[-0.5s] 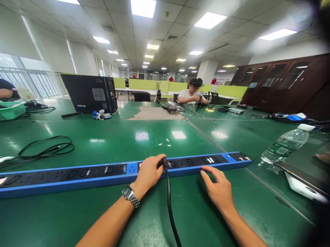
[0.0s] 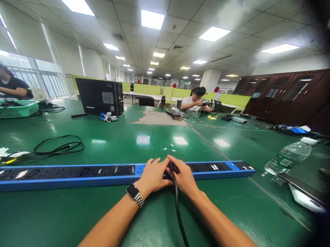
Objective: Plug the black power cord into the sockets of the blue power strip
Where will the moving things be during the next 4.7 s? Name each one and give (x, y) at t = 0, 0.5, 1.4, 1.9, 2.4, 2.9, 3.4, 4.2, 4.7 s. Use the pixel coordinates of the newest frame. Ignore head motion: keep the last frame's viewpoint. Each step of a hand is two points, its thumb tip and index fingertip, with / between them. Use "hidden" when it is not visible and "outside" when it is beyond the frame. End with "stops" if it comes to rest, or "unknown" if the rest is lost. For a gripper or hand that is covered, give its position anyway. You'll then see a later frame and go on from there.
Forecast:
black power cord: (177, 198) (229, 195) (203, 196) (187, 196) (185, 197) (229, 194) (212, 196) (191, 192) (151, 197)
left hand: (168, 180)/(171, 160) (159, 179)/(159, 165) (160, 176)/(159, 159) (157, 174)/(157, 161) (156, 173)/(157, 163) (157, 174)/(159, 166) (109, 179)/(105, 159) (88, 178)/(84, 166) (93, 180)/(88, 167)
right hand: (167, 169)/(166, 157) (208, 164)/(207, 160) (182, 164)/(185, 160) (167, 165)/(171, 163) (166, 164)/(169, 164) (203, 165)/(204, 161) (187, 164)/(189, 161) (168, 161)/(171, 158) (139, 170)/(142, 166)

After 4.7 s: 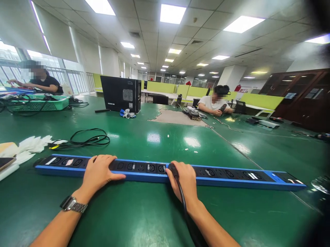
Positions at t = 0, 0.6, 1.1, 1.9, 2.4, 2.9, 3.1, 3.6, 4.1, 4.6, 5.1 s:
black power cord: (183, 198) (147, 197) (140, 199) (191, 197) (227, 204) (221, 205) (183, 204) (212, 198) (227, 202) (225, 200) (142, 208)
left hand: (124, 173)/(117, 160) (125, 173)/(118, 160) (149, 162)/(149, 156) (165, 186)/(164, 163) (190, 179)/(191, 163) (198, 165)/(203, 156) (173, 167)/(177, 159) (173, 184)/(169, 155) (202, 178)/(203, 163) (206, 169)/(211, 163) (139, 168)/(144, 160)
right hand: (168, 168)/(170, 165) (137, 165)/(142, 163) (181, 190)/(181, 175) (183, 165)/(182, 157) (203, 171)/(200, 164) (207, 185)/(214, 168) (205, 183)/(211, 168) (196, 164)/(195, 157) (204, 172)/(202, 166) (217, 177)/(211, 167) (193, 171)/(190, 167)

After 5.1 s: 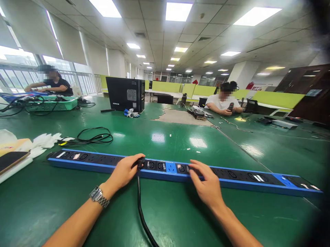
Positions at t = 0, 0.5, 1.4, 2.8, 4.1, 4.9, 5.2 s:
black power cord: (139, 202) (143, 199) (178, 198) (183, 197) (177, 200) (138, 201) (150, 197)
left hand: (138, 164)/(143, 157) (137, 171)/(139, 148) (168, 164)/(174, 156) (143, 174)/(142, 159) (170, 171)/(177, 163) (139, 168)/(143, 156) (136, 172)/(137, 148)
right hand: (191, 170)/(188, 166) (141, 163)/(140, 153) (176, 176)/(179, 159) (172, 166)/(171, 159) (173, 177)/(176, 156) (158, 176)/(161, 159) (151, 157)/(149, 149)

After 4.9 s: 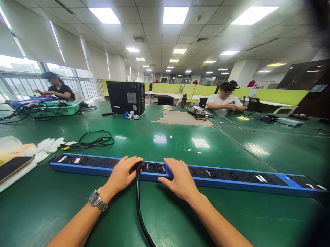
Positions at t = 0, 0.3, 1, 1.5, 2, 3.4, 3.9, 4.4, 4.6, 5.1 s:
black power cord: (138, 202) (150, 198) (217, 209) (224, 213) (171, 220) (230, 211) (226, 207) (235, 226) (233, 231) (225, 243)
left hand: (139, 170)/(143, 158) (137, 174)/(137, 150) (152, 170)/(151, 155) (205, 171)/(208, 162) (164, 168)/(170, 161) (167, 188)/(162, 172) (167, 188)/(162, 173) (167, 190)/(161, 175) (166, 189)/(162, 172) (190, 191)/(190, 175)
right hand: (158, 178)/(161, 160) (151, 159)/(149, 151) (201, 171)/(197, 164) (206, 178)/(205, 160) (201, 171)/(201, 164) (213, 170)/(212, 167) (211, 169)/(212, 165) (213, 178)/(213, 172) (207, 181)/(205, 174) (201, 187)/(200, 175)

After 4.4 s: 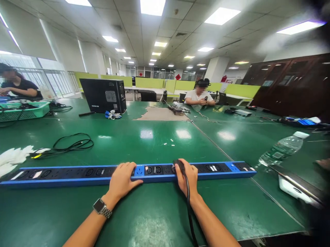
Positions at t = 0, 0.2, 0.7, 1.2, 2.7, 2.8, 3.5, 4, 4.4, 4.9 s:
black power cord: (188, 196) (186, 199) (181, 208) (152, 209) (181, 202) (179, 201) (156, 206) (107, 217) (106, 213) (145, 207)
left hand: (142, 180)/(137, 169) (142, 180)/(138, 167) (159, 178)/(159, 165) (142, 164)/(143, 155) (141, 179)/(136, 162) (140, 179)/(136, 163) (143, 166)/(146, 157) (105, 175)/(113, 165) (104, 180)/(106, 166) (107, 182)/(106, 165)
right hand: (177, 165)/(178, 160) (172, 168)/(171, 163) (168, 173)/(168, 164) (171, 178)/(172, 165) (169, 168)/(169, 161) (168, 170)/(167, 163) (167, 179)/(173, 163) (164, 179)/(170, 163) (106, 175)/(106, 166) (138, 171)/(137, 165)

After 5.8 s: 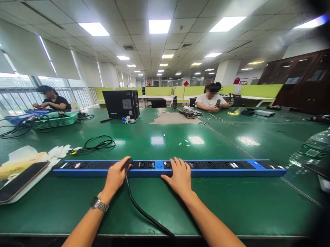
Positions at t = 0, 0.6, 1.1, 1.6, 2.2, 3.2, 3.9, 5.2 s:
black power cord: (133, 201) (132, 199) (207, 195) (203, 193) (164, 197) (199, 193) (152, 198) (162, 192)
left hand: (130, 164)/(131, 158) (129, 172)/(131, 161) (137, 172)/(133, 160) (187, 168)/(189, 159) (155, 167)/(160, 160) (169, 172)/(167, 159) (136, 164)/(140, 156) (134, 174)/(131, 158)
right hand: (164, 174)/(170, 160) (131, 164)/(130, 157) (187, 163)/(184, 158) (187, 171)/(191, 158) (179, 171)/(182, 159) (184, 166)/(183, 160) (185, 173)/(188, 161) (155, 160)/(153, 153)

